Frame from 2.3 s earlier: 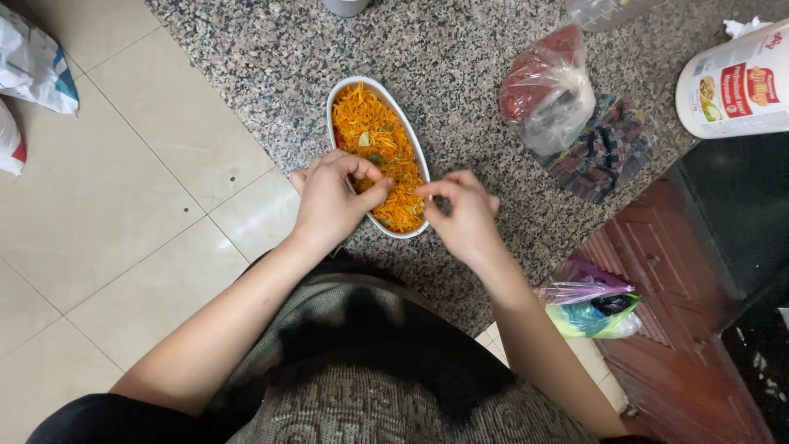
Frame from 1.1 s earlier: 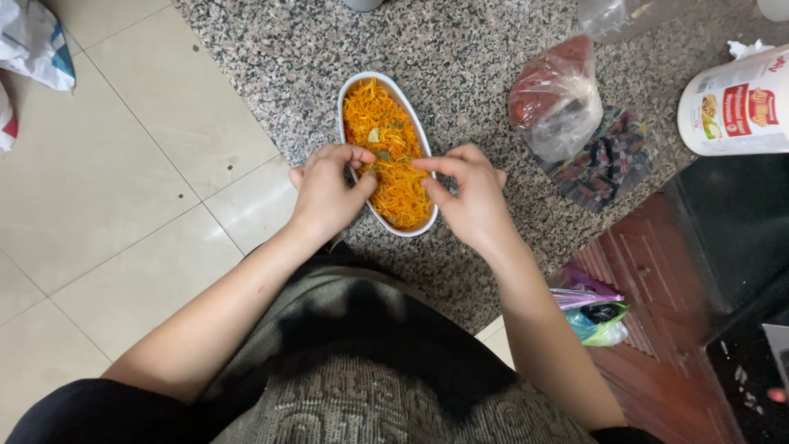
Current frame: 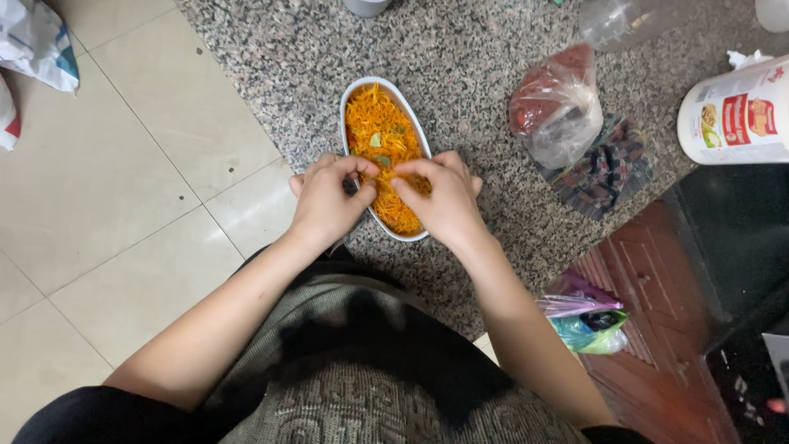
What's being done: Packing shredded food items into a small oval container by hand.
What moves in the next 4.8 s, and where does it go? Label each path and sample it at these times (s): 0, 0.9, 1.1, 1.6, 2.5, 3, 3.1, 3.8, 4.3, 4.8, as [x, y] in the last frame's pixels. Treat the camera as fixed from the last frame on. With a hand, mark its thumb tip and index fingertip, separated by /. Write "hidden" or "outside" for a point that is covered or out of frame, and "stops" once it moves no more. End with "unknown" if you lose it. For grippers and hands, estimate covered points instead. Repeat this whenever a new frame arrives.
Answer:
left hand: [372, 189]/[372, 177] [357, 177]/[356, 164] [352, 175]/[352, 162] [349, 172]/[349, 159] [345, 174]/[345, 161] [362, 158]/[360, 150] [376, 155]/[373, 151] [398, 177]/[397, 174] [397, 176]/[393, 173] [379, 174]/[377, 170]
right hand: [396, 187]/[401, 172] [397, 126]/[397, 109] [391, 134]/[391, 128] [358, 141]/[359, 127] [390, 110]/[394, 104] [394, 135]/[400, 131] [397, 155]/[403, 147] [419, 173]/[424, 165] [408, 176]/[410, 169] [416, 184]/[426, 182]

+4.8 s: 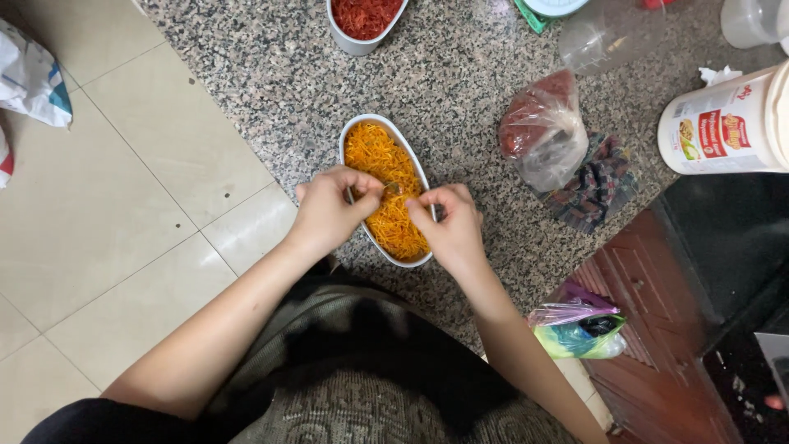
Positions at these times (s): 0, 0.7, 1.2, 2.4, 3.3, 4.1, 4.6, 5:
left hand: [377, 197]/[375, 194] [361, 210]/[358, 200] [367, 192]/[365, 185] [387, 199]/[387, 191] [385, 201]/[385, 198] [392, 202]/[389, 197] [379, 189]/[382, 188] [380, 214]/[384, 199]
right hand: [412, 206]/[422, 203] [361, 164]/[373, 154] [393, 176]/[395, 171] [405, 196]/[400, 193] [397, 211]/[399, 195] [407, 199]/[406, 195] [421, 196]/[420, 195] [405, 193]/[403, 185]

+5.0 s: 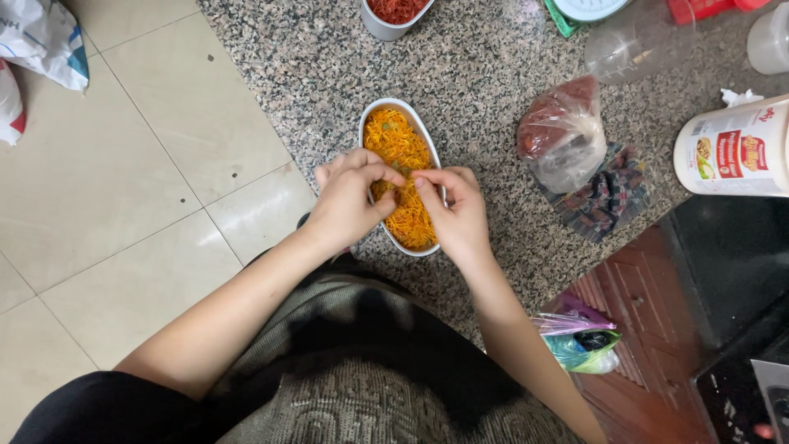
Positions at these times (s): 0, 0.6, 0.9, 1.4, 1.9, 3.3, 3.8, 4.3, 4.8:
left hand: [393, 203]/[397, 188] [331, 173]/[331, 167] [333, 183]/[328, 178] [363, 167]/[357, 162] [334, 173]/[326, 159] [401, 181]/[397, 173] [402, 188]/[394, 177] [403, 183]/[403, 179] [398, 186]/[395, 183]
right hand: [419, 185]/[417, 176] [427, 196]/[425, 181] [426, 192]/[429, 179] [431, 197]/[434, 185] [411, 182]/[417, 170] [414, 182]/[418, 175] [409, 188]/[418, 179] [435, 175]/[426, 173] [410, 189]/[411, 185]

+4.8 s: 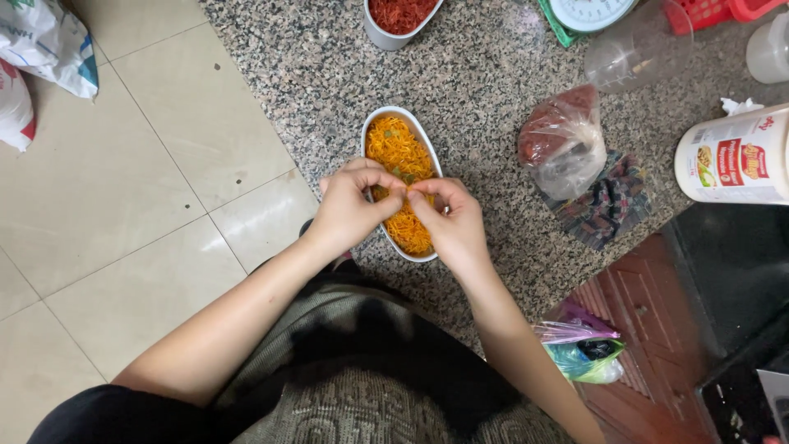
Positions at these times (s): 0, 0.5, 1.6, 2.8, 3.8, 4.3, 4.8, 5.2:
left hand: [401, 195]/[398, 192] [392, 199]/[392, 190] [366, 186]/[365, 170] [370, 195]/[374, 176] [369, 198]/[372, 185] [368, 197]/[371, 181] [393, 195]/[391, 186] [408, 203]/[405, 196]
right hand: [412, 197]/[413, 194] [425, 207]/[420, 193] [456, 222]/[444, 208] [426, 181]/[431, 164] [428, 187]/[432, 177] [418, 191]/[424, 185] [424, 191]/[426, 184] [422, 200]/[425, 190]

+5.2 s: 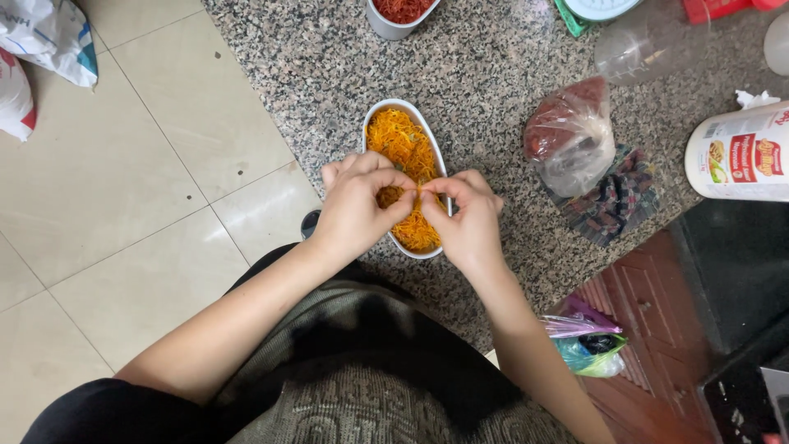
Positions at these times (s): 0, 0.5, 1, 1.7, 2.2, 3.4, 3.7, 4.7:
left hand: [412, 201]/[408, 193] [411, 192]/[410, 192] [407, 190]/[408, 186] [413, 190]/[419, 188] [418, 189]/[417, 184] [409, 187]/[408, 186] [401, 195]/[406, 192] [373, 199]/[377, 186]
right hand: [426, 198]/[428, 187] [432, 192]/[425, 187] [430, 195]/[433, 187] [432, 191]/[424, 192] [438, 190]/[435, 184] [447, 193]/[442, 193] [433, 202]/[437, 194] [416, 190]/[432, 183]

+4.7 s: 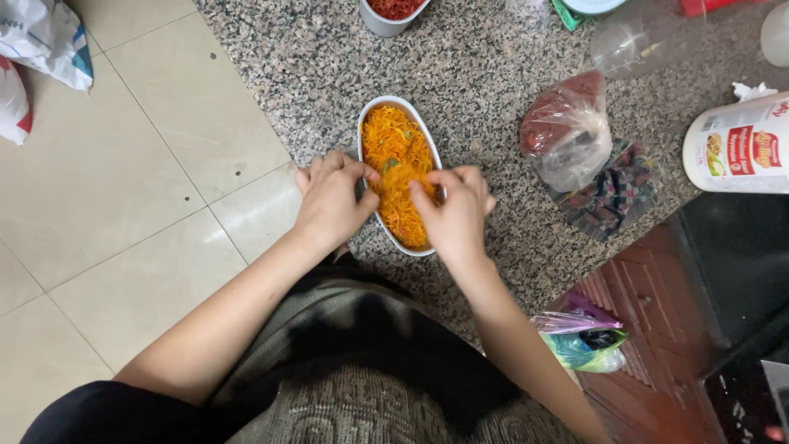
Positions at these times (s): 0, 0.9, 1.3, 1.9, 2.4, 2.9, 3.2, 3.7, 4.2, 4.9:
left hand: [370, 199]/[373, 185] [379, 200]/[375, 191] [381, 206]/[379, 200] [366, 160]/[365, 152] [376, 171]/[372, 163] [403, 196]/[394, 192] [404, 200]/[397, 188] [399, 200]/[394, 190] [397, 189]/[397, 191] [389, 193]/[376, 190]
right hand: [413, 189]/[428, 182] [417, 206]/[422, 198] [401, 207]/[409, 199] [417, 202]/[427, 196] [416, 200]/[420, 193] [415, 186]/[411, 182] [417, 189]/[411, 186] [412, 197]/[413, 188] [425, 191]/[423, 188] [431, 199]/[432, 192]

